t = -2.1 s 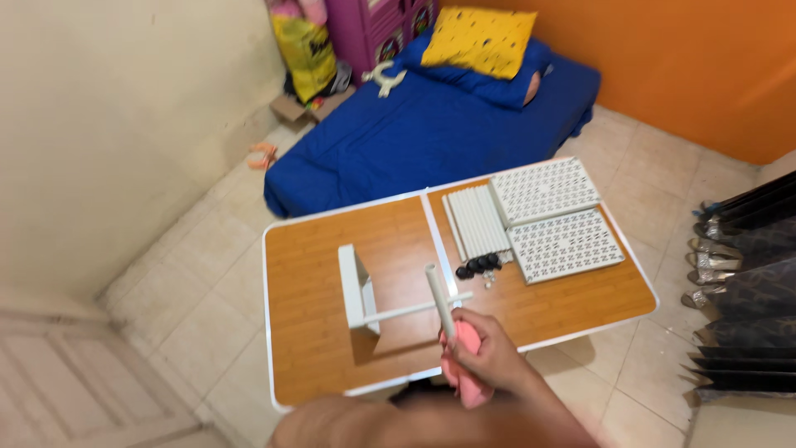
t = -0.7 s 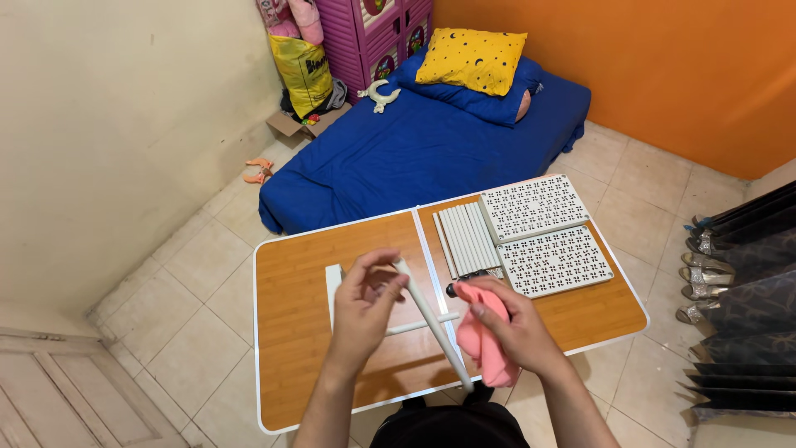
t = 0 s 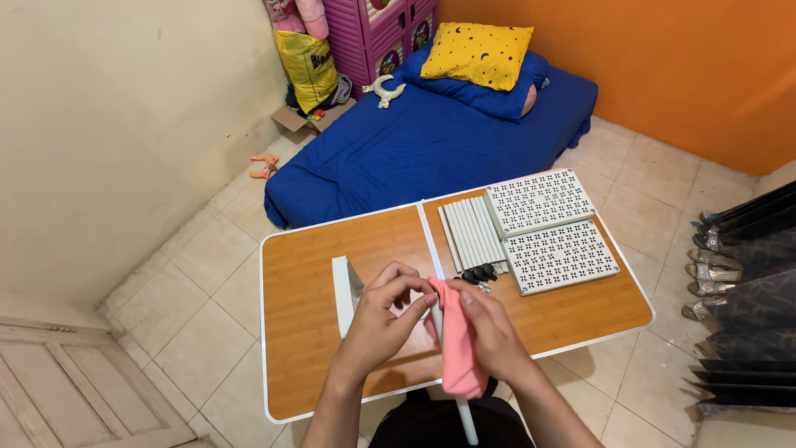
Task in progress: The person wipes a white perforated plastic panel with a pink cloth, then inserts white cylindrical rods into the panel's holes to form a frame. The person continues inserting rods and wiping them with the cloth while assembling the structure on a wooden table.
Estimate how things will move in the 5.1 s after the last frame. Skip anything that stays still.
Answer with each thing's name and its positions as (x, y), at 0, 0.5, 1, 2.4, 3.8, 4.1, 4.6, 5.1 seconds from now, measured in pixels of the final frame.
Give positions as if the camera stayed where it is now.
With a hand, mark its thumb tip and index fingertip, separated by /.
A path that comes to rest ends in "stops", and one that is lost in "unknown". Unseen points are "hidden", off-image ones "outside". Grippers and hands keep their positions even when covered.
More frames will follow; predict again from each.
pink cloth: (458, 342) (456, 389) (469, 407) (507, 346) (494, 263) (481, 295) (467, 360) (492, 355)
white cylindrical rod: (453, 371) (445, 371) (413, 333) (491, 311) hidden hidden (444, 307) (444, 331)
left hand: (431, 299)/(430, 292) (426, 301)/(421, 296) (365, 280)/(369, 277) (470, 265)/(466, 262) (485, 253)/(479, 250) (477, 270)/(473, 264) (417, 268)/(419, 265) (416, 281)/(420, 279)
right hand: (459, 296)/(430, 291) (427, 341)/(428, 345) (430, 374)/(439, 377) (479, 308)/(476, 316) (472, 269)/(461, 232) (458, 281)/(464, 282) (442, 338)/(446, 339) (481, 317)/(465, 310)

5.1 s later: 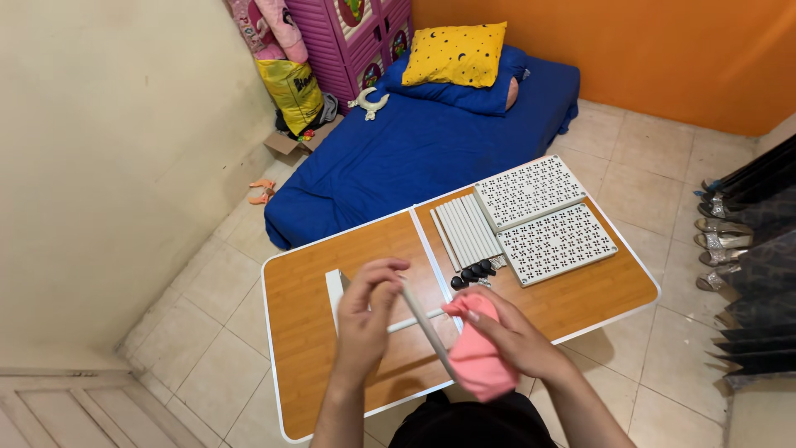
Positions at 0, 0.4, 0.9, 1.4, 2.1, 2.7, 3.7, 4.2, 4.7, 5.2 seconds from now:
pink cloth: (479, 348) (449, 346) (467, 361) (491, 332) (516, 261) (517, 294) (439, 309) stops
white perforated plastic panel: (336, 297) (336, 297) (336, 297) (336, 297) (336, 297) (336, 297) (336, 297) (336, 297) (354, 310) (366, 321)
white cylindrical rod: (428, 330) (460, 371) (437, 309) (435, 283) (501, 255) (492, 258) (404, 274) stops
white cylindrical rod: (405, 324) (405, 324) (405, 324) (405, 324) (405, 324) (405, 324) (405, 324) (405, 324) (374, 314) (381, 331)
left hand: (396, 285)/(400, 282) (440, 305)/(438, 301) (401, 268)/(403, 266) (389, 246)/(390, 246) (504, 233)/(504, 229) (469, 228)/(469, 227) (352, 261)/(357, 259) (363, 270)/(367, 267) (351, 278)/(329, 263) (355, 295)/(335, 274)
right hand: (465, 312)/(452, 308) (433, 317)/(427, 316) (442, 340)/(443, 346) (463, 323)/(469, 324) (505, 246)/(489, 236) (500, 290)/(499, 287) (483, 293)/(485, 276) (377, 279)/(373, 263) (374, 282)/(369, 272) (364, 286)/(355, 275)

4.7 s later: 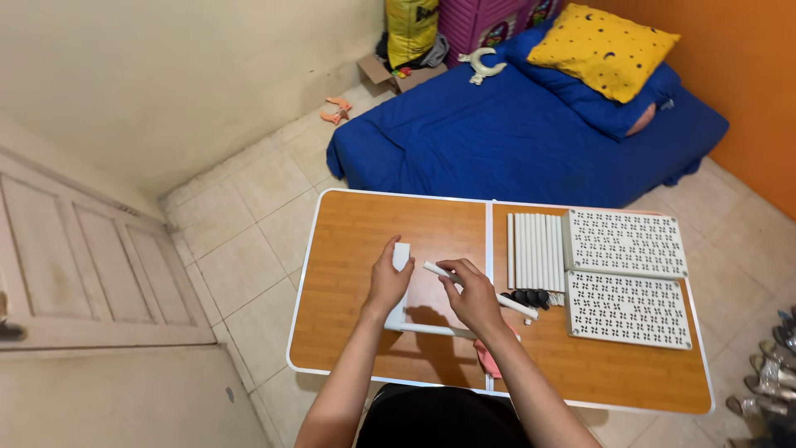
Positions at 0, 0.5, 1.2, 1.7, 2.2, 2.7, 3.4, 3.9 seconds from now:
white perforated plastic panel: (399, 286) (413, 308) (405, 299) (412, 296) (411, 295) (408, 292) (402, 315) (399, 308)
white cylindrical rod: (480, 290) (479, 294) (491, 310) (501, 313) (494, 319) (495, 313) (482, 299) (464, 270)
white cylindrical rod: (450, 331) (469, 366) (440, 374) (442, 383) (437, 385) (436, 384) (441, 376) (465, 353)
left hand: (413, 257)/(397, 233) (418, 283)/(404, 251) (420, 296)/(409, 257) (425, 306)/(413, 262) (424, 310)/(418, 266) (420, 304)/(406, 257) (417, 301)/(401, 264) (409, 284)/(390, 259)
right hand: (441, 277)/(439, 265) (434, 281)/(429, 266) (426, 293)/(428, 281) (431, 299)/(433, 289) (430, 298)/(436, 293) (426, 297)/(434, 293) (440, 299)/(444, 276) (430, 351)/(431, 342)

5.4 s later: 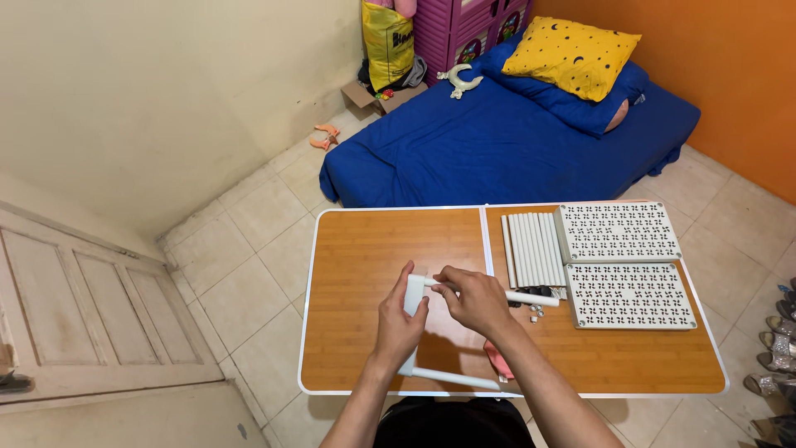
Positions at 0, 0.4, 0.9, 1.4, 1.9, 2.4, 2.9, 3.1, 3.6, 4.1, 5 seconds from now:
pink cloth: (499, 358) (499, 358) (499, 358) (499, 358) (499, 358) (525, 337) (559, 341) (556, 339) (533, 314) (506, 320) (519, 296)
white perforated plastic panel: (413, 317) (412, 320) (407, 307) (404, 303) (417, 303) (448, 294) (478, 285) (479, 281) (452, 275) (416, 283) (437, 330)
white cylindrical rod: (493, 292) (482, 283) (467, 266) (465, 265) (466, 264) (497, 255) (534, 246) (533, 243) (497, 227) (465, 233) (478, 302)
white cylindrical rod: (458, 378) (471, 370) (474, 346) (469, 343) (473, 343) (510, 332) (552, 311) (547, 309) (515, 297) (472, 302) (490, 265)
left hand: (425, 297)/(410, 259) (423, 292)/(403, 262) (418, 279)/(394, 258) (415, 287)/(388, 253) (426, 277)/(406, 245) (551, 278)/(558, 271) (520, 304)/(513, 277) (524, 316)/(501, 307) (490, 315)/(490, 304) (386, 340)/(370, 314) (429, 319)/(415, 287)
right hand: (434, 285)/(440, 283) (440, 300)/(440, 280) (424, 354)/(422, 343) (421, 346)/(421, 334) (536, 298)/(530, 292) (517, 360)/(521, 334) (541, 329)/(527, 315) (535, 329)/(521, 317) (517, 309)/(508, 298) (497, 307)/(492, 299) (512, 282)/(522, 264)

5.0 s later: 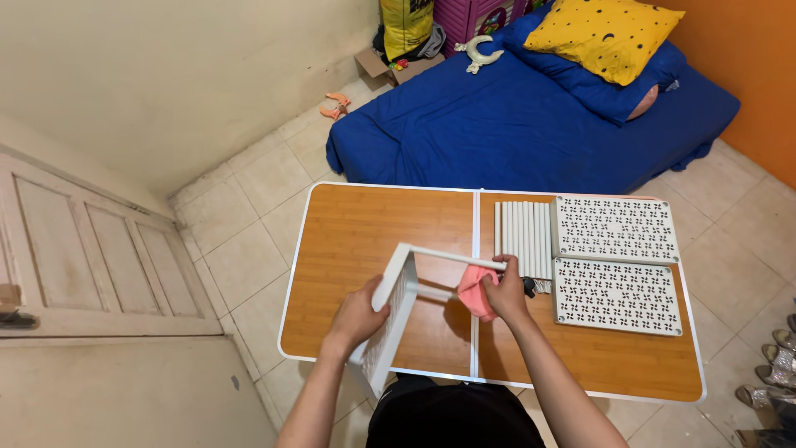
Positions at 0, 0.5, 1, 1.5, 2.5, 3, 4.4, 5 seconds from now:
pink cloth: (478, 291) (471, 329) (416, 352) (390, 330) (458, 332) (527, 326) (570, 292) (513, 306)
white perforated plastic panel: (388, 317) (379, 330) (381, 297) (375, 299) (388, 271) stops
white cylindrical rod: (433, 294) (425, 333) (439, 316) (430, 325) (424, 310) (439, 316) stops
white cylindrical rod: (456, 258) (439, 276) (436, 262) (437, 271) (433, 257) stops
white cylindrical rod: (498, 234) (498, 234) (498, 234) (498, 234) (498, 234) (498, 234) (555, 270) (488, 312)
left hand: (389, 304)/(380, 272) (389, 289)/(378, 281) (395, 248)/(384, 257) (386, 270)/(383, 255) (391, 246)/(372, 221) (482, 243)/(481, 234) (526, 320)/(528, 312) (449, 360)/(437, 384)
right hand: (486, 275)/(499, 258) (474, 315)/(485, 278) (403, 338)/(394, 309) (372, 309)/(379, 298) (457, 309)/(452, 300) (527, 302)/(530, 294) (597, 281)/(593, 269) (548, 301)/(534, 279)

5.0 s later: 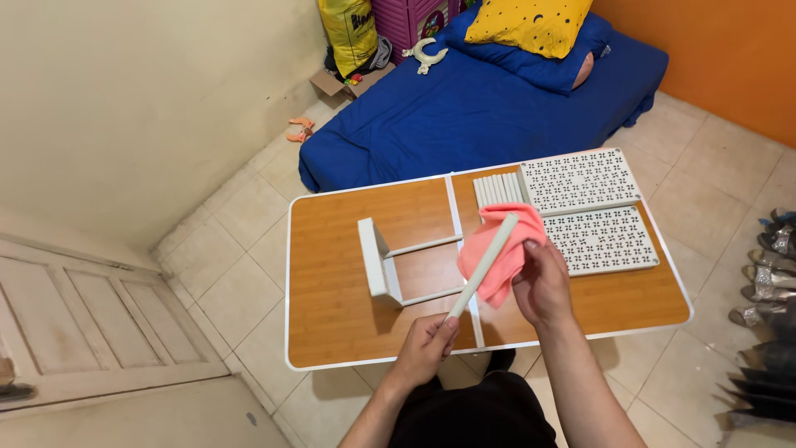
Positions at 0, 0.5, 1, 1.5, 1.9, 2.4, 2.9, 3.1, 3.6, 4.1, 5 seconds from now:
pink cloth: (501, 250) (480, 278) (474, 280) (493, 312) (456, 334) (412, 380) (423, 382) (441, 364) (405, 350) (407, 361) (410, 357)
white cylindrical rod: (481, 270) (473, 301) (478, 300) (486, 312) (474, 303) (409, 338) (366, 324) (343, 349) (415, 386) (433, 376) (435, 370)
left hand: (453, 317)/(447, 345) (446, 339)/(433, 366) (445, 346)/(434, 376) (451, 354)/(438, 378) (446, 350)/(462, 355) (386, 321)/(397, 308) (309, 307)/(316, 288) (301, 310)/(302, 300) (388, 324)/(385, 317) (383, 333)/(388, 326) (388, 322)/(393, 318)
right hand: (532, 241)/(516, 227) (512, 261)/(502, 222) (506, 234)/(498, 229) (542, 236)/(522, 263) (471, 271)/(458, 298) (387, 333)/(382, 326) (389, 356)/(405, 355) (421, 342)/(424, 327) (402, 325)/(388, 313) (386, 336)/(383, 331) (391, 333)/(386, 314)

